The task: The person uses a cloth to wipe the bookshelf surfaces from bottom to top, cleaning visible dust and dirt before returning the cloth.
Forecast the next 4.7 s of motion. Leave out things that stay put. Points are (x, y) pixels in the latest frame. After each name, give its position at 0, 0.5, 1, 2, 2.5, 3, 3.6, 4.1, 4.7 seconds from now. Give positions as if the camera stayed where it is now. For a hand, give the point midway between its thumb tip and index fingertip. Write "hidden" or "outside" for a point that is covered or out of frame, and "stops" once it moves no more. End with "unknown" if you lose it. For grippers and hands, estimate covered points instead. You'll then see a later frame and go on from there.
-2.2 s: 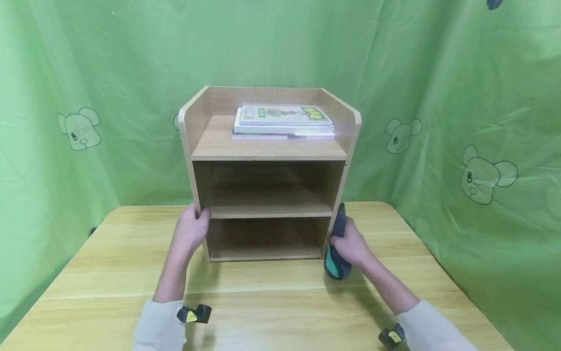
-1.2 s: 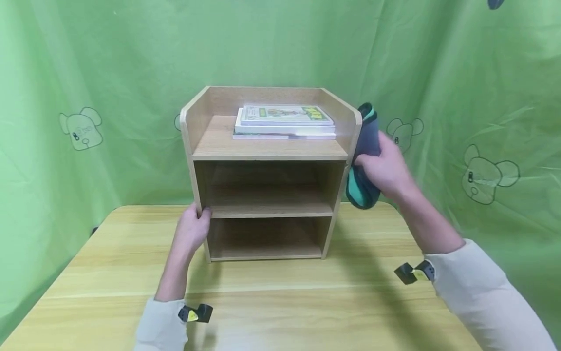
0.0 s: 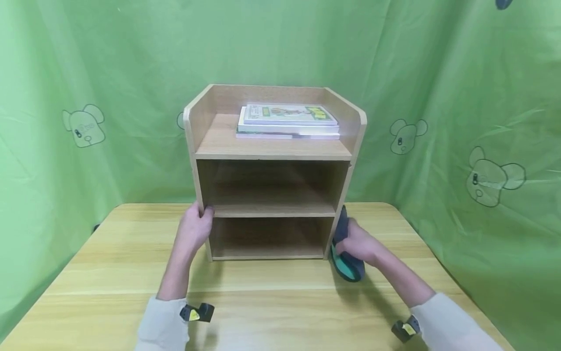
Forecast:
gray-blue and green cleaning cloth: (345, 248) (368, 173) (373, 152) (343, 257) (342, 273) (336, 281) (284, 258) (262, 274) (269, 281)
right hand: (348, 239) (375, 165) (381, 147) (347, 245) (350, 271) (346, 281) (297, 250) (280, 278) (278, 264)

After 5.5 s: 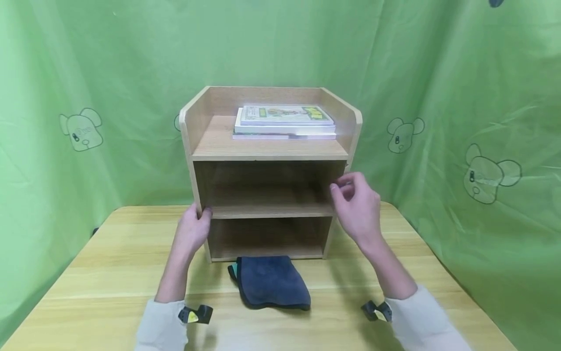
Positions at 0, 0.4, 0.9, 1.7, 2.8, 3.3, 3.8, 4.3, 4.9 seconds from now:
gray-blue and green cleaning cloth: (270, 282) (270, 282) (270, 282) (270, 282) (272, 282) (273, 281) (271, 270) (213, 211) (183, 202)
left hand: (226, 208) (226, 207) (225, 207) (221, 203) (305, 283) (299, 280) (295, 265) (228, 201) (197, 190)
right hand: (347, 183) (354, 185) (342, 199) stops

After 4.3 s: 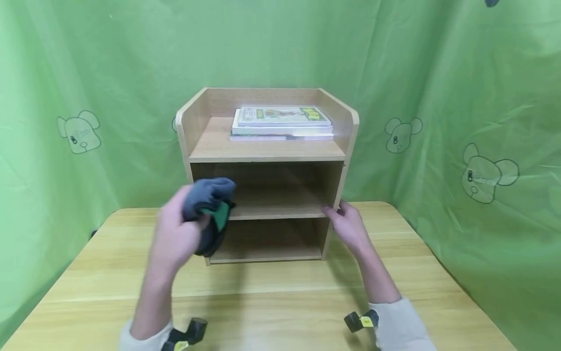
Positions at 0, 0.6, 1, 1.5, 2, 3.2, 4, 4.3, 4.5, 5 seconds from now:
gray-blue and green cleaning cloth: (210, 213) (181, 203) (197, 211) (202, 210) (191, 220) (193, 246) (173, 167) (166, 128) (166, 131) (176, 170)
left hand: (225, 202) (194, 191) (215, 197) (215, 192) (209, 208) (214, 237) (195, 157) (190, 120) (193, 123) (202, 166)

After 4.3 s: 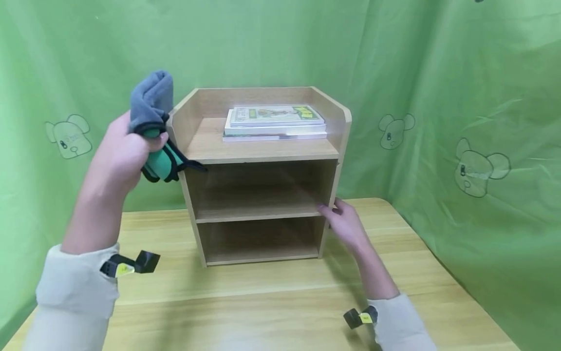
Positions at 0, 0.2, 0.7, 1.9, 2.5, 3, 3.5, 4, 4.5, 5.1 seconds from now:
gray-blue and green cleaning cloth: (156, 130) (157, 133) (168, 172) (188, 258) (165, 179) (157, 139) (181, 212) (192, 252) (186, 263) (121, 225)
left hand: (180, 121) (183, 124) (195, 168) (209, 252) (191, 178) (186, 151) (205, 213) (215, 247) (206, 256) (136, 229)

